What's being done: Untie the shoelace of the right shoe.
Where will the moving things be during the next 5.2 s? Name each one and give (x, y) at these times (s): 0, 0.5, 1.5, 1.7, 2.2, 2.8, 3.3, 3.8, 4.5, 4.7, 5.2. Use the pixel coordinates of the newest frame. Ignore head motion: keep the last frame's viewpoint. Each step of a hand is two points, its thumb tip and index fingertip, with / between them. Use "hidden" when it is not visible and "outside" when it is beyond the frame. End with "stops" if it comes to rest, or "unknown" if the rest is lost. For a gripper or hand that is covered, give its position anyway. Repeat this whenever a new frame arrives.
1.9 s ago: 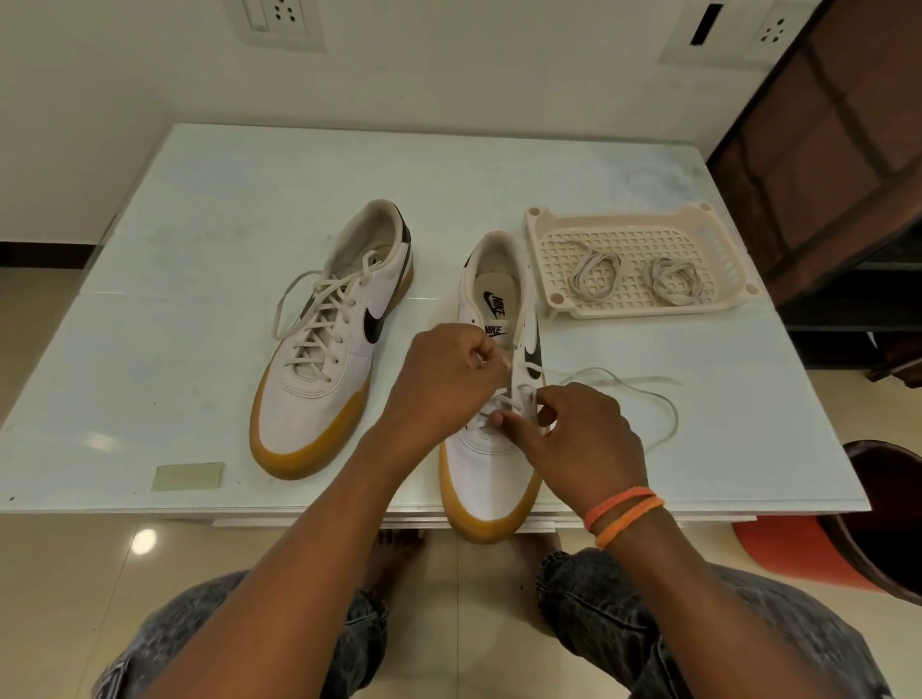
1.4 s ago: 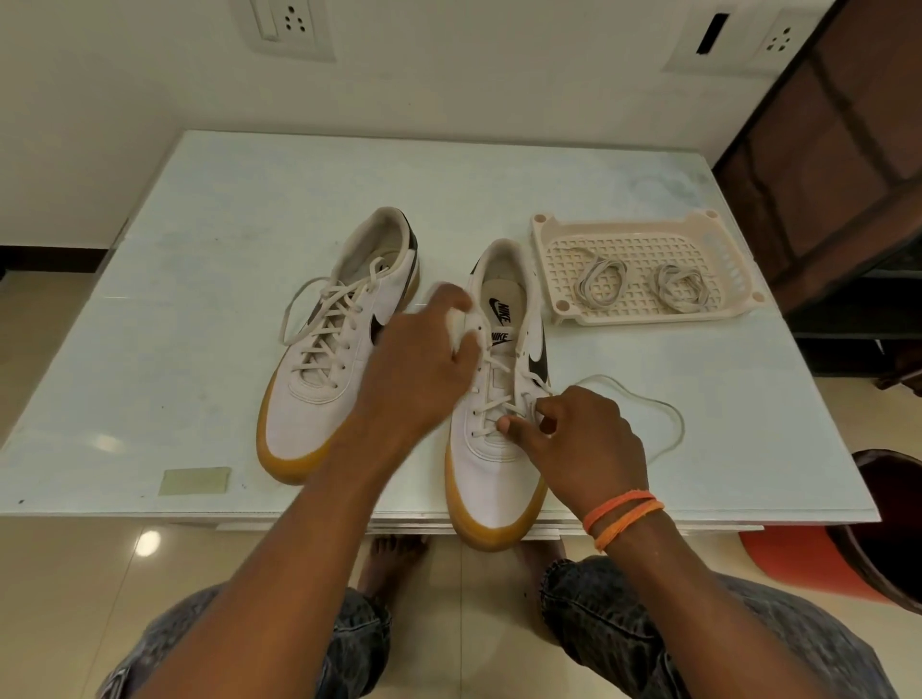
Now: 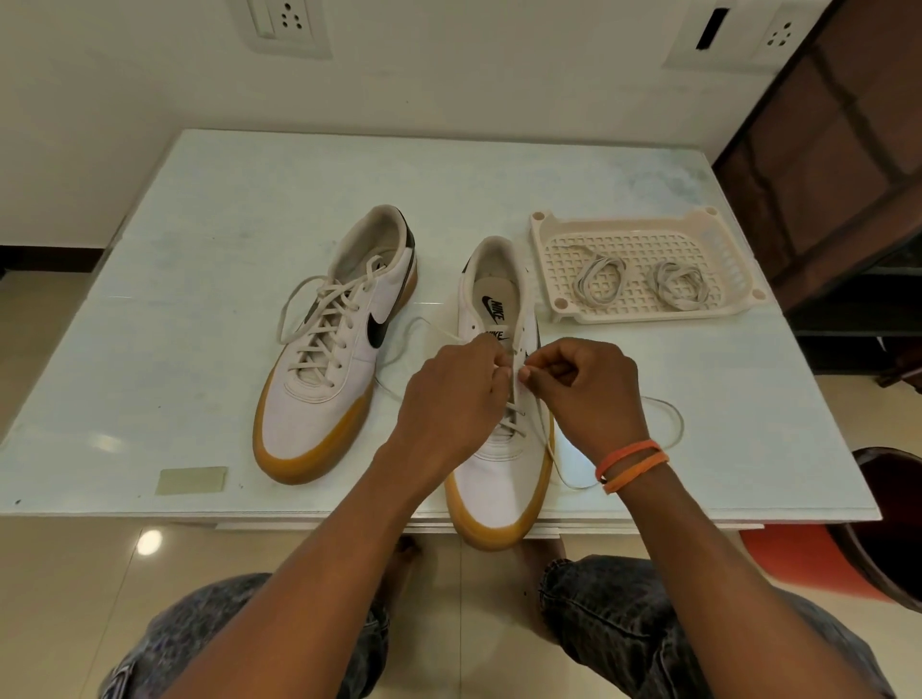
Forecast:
white shoelace: (514, 392) (495, 392) (495, 401) (495, 399) (512, 400) (504, 391) (515, 398) (491, 386) (496, 389) (485, 382) (510, 405)
left hand: (506, 357)/(505, 356) (419, 316)/(420, 337) (464, 392)/(466, 402) (501, 357)/(485, 371) (504, 384)/(513, 393) (473, 364)/(474, 376) (513, 375)/(510, 381) (365, 326)/(354, 344) (456, 352)/(452, 363) (387, 335)/(375, 349) (510, 380)/(510, 385)
right hand: (523, 363)/(525, 364) (516, 339)/(523, 355) (533, 342)/(523, 338) (527, 359)/(531, 330) (623, 330)/(621, 342) (508, 347)/(529, 353) (522, 347)/(529, 364) stops

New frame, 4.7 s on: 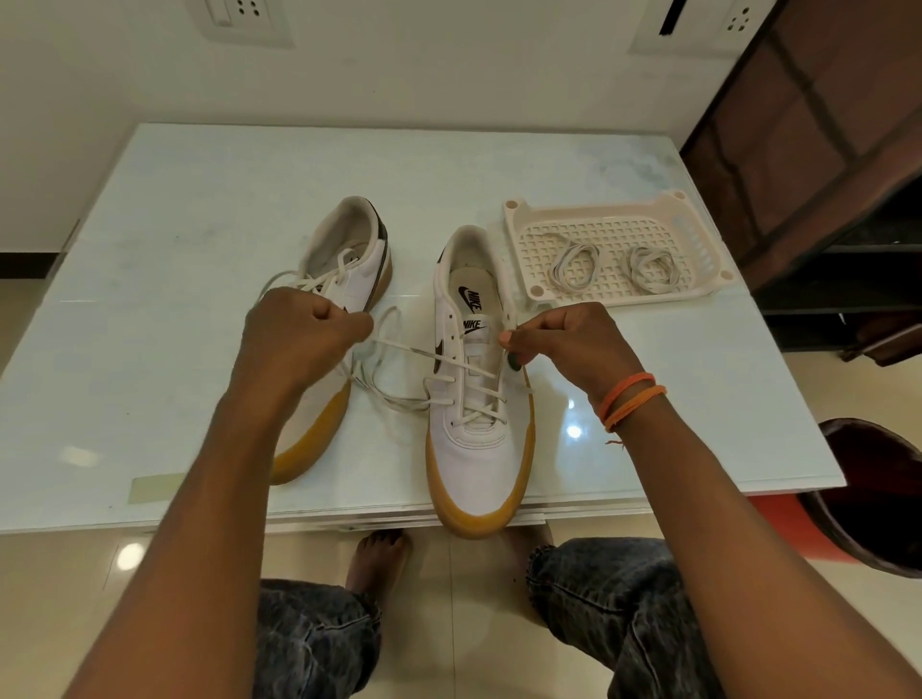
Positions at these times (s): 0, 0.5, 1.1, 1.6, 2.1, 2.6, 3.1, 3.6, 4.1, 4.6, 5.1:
white shoelace: (464, 372) (490, 393) (435, 397) (453, 389) (431, 394) (438, 390) (467, 381) (445, 385) (494, 378) (472, 384) (491, 381)
left hand: (363, 329)/(350, 343) (489, 369)/(489, 374) (358, 412)/(339, 407) (441, 398)/(432, 415) (484, 441)/(464, 436) (480, 439)/(462, 432) (479, 439)/(464, 438) (483, 435)/(467, 423) (481, 438)/(464, 437) stops
right hand: (504, 335)/(510, 348) (504, 337)/(512, 352) (500, 336)/(519, 332) (471, 378)/(480, 384) (501, 366)/(493, 356) (490, 384)/(488, 393) (559, 366)/(556, 371) (481, 378)/(483, 370) (578, 360)/(589, 373) (484, 381)/(491, 380) (514, 365)/(508, 346)

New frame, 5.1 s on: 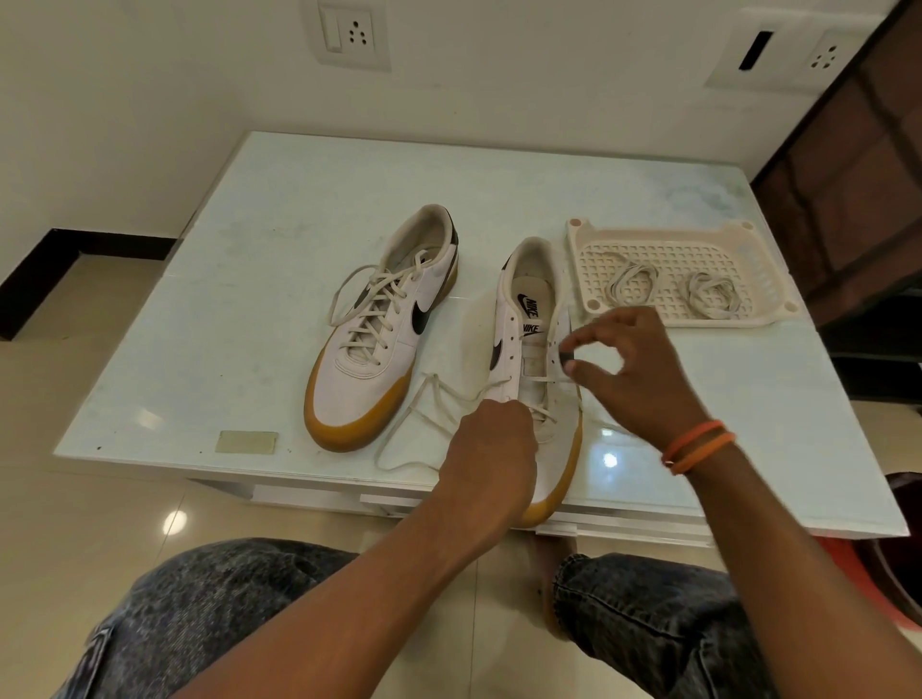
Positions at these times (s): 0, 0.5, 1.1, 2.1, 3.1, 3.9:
white shoelace: (545, 380) (569, 372) (542, 385) (520, 407) (508, 399) (519, 413)
left hand: (528, 433)/(516, 429) (528, 438)/(516, 438) (527, 438)/(515, 433) (444, 378)/(523, 338) (528, 511)/(502, 429) (522, 549)/(506, 465)
right hand: (567, 368)/(564, 350) (629, 363)/(638, 371) (564, 377)/(576, 382) (526, 398)/(525, 392) (528, 399)/(531, 399) (550, 387)/(551, 390)

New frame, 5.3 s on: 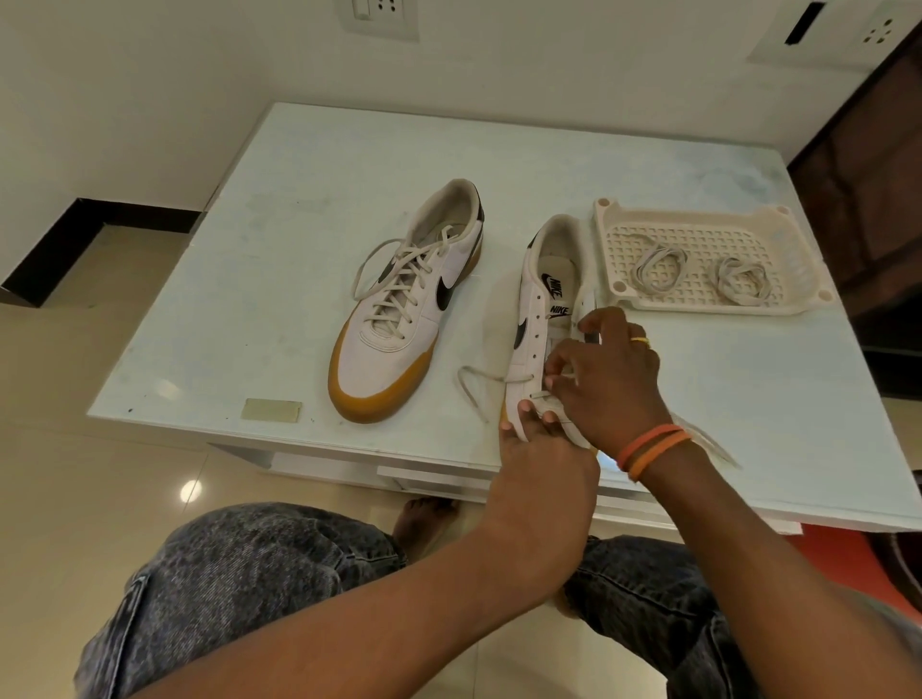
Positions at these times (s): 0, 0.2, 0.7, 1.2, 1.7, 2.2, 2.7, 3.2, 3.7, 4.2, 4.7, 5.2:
white shoelace: (540, 392) (576, 372) (547, 392) (615, 383) (578, 393) (575, 392) (585, 381) (633, 396) (647, 405) (634, 413) (617, 382) (575, 385)
left hand: (544, 545)/(534, 454) (539, 487)/(546, 411) (542, 469)/(547, 405) (538, 486)/(542, 415) (542, 482)/(546, 422) (572, 443)/(564, 427) (544, 346)/(509, 370) (562, 352)/(527, 359) (568, 373)/(567, 371) (538, 387)/(536, 391) (560, 371)/(561, 371) (475, 347)/(452, 350)
right hand: (552, 380)/(553, 377) (599, 362)/(599, 364) (548, 375)/(555, 366) (629, 374)/(633, 380) (571, 368)/(582, 353) (579, 363)/(575, 370) (594, 360)/(598, 368) (657, 348)/(654, 351) (725, 324)/(750, 308) (638, 350)/(568, 327) (589, 408)/(597, 410) (573, 426)/(594, 417)

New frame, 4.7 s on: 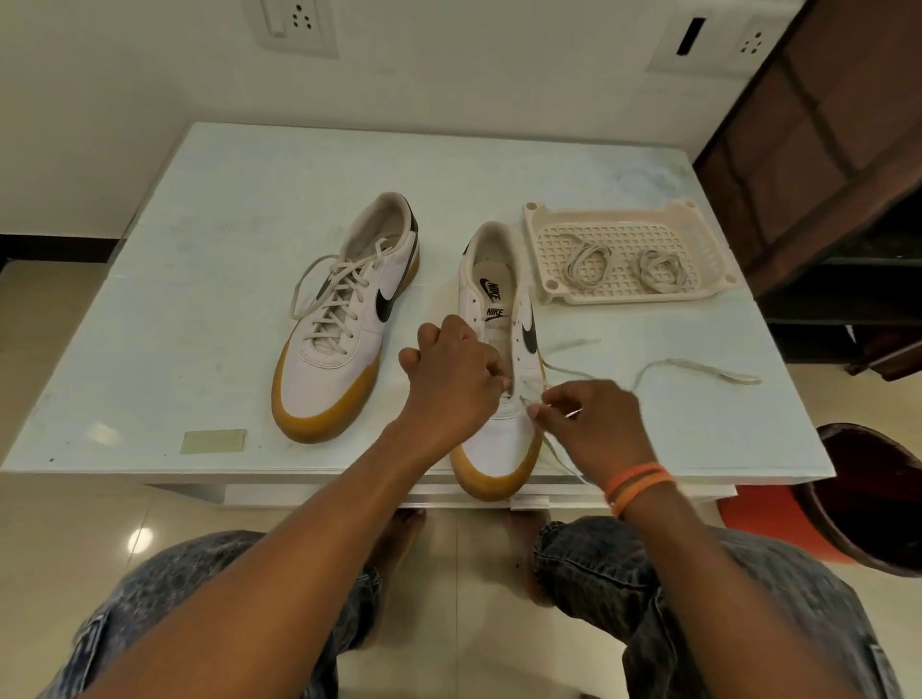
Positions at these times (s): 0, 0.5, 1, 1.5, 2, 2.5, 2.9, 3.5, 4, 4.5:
white shoelace: (555, 375) (515, 382) (546, 379) (544, 375) (522, 381) (527, 379) (507, 380) (493, 374) (513, 383) (477, 388)
left hand: (502, 370)/(503, 370) (417, 355)/(395, 360) (484, 367)/(485, 359) (493, 369)/(481, 372) (448, 343)/(442, 331) (477, 352)/(462, 356) (463, 345)/(458, 322) (425, 341)/(398, 337) (505, 370)/(502, 353) (446, 374)/(423, 374)
right hand: (531, 402)/(539, 404) (519, 421)/(539, 411) (516, 423)/(533, 390) (510, 426)/(536, 374) (510, 426)/(525, 385) (513, 424)/(527, 384) (513, 425)/(525, 385) (512, 425)/(530, 378) (509, 426)/(529, 380) (511, 425)/(537, 369)

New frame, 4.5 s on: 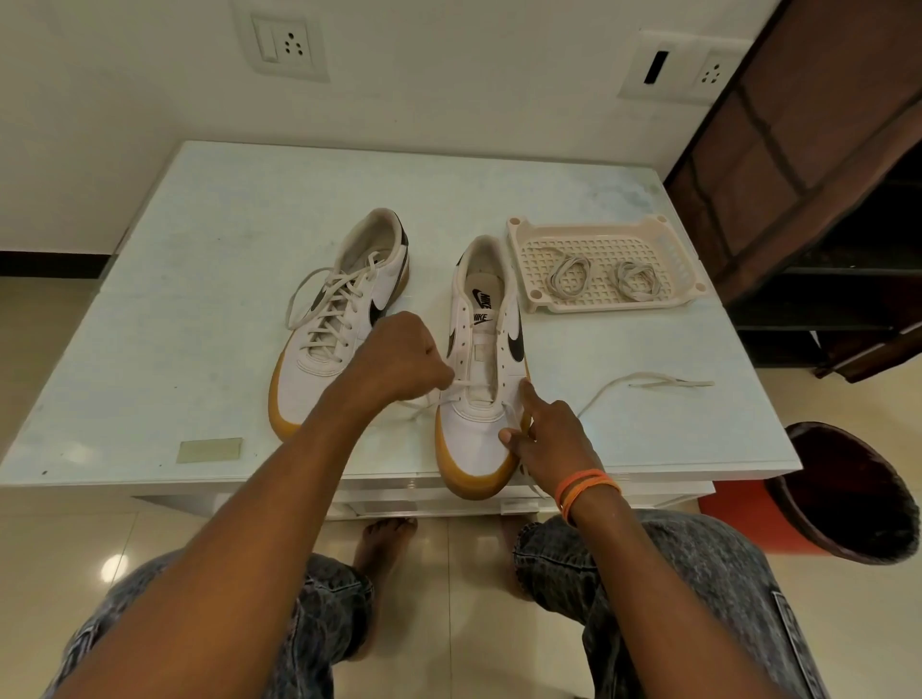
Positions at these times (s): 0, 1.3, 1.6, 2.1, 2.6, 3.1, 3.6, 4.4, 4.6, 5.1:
white shoelace: (468, 392) (492, 402) (505, 406) (499, 407) (475, 397) (491, 403) (470, 393) (463, 387) (476, 398) (443, 387)
left hand: (438, 378)/(416, 379) (466, 397)/(460, 404) (500, 395)/(484, 400) (495, 390)/(487, 389) (453, 377)/(450, 384) (486, 378)/(473, 380) (456, 347)/(454, 337) (447, 350)/(451, 334) (474, 382)/(468, 371) (405, 326)/(410, 315)
right hand: (501, 426)/(524, 374) (547, 388)/(485, 369) (538, 393)/(488, 358) (528, 391)/(483, 358) (536, 388)/(481, 366) (518, 381)/(476, 365) stops

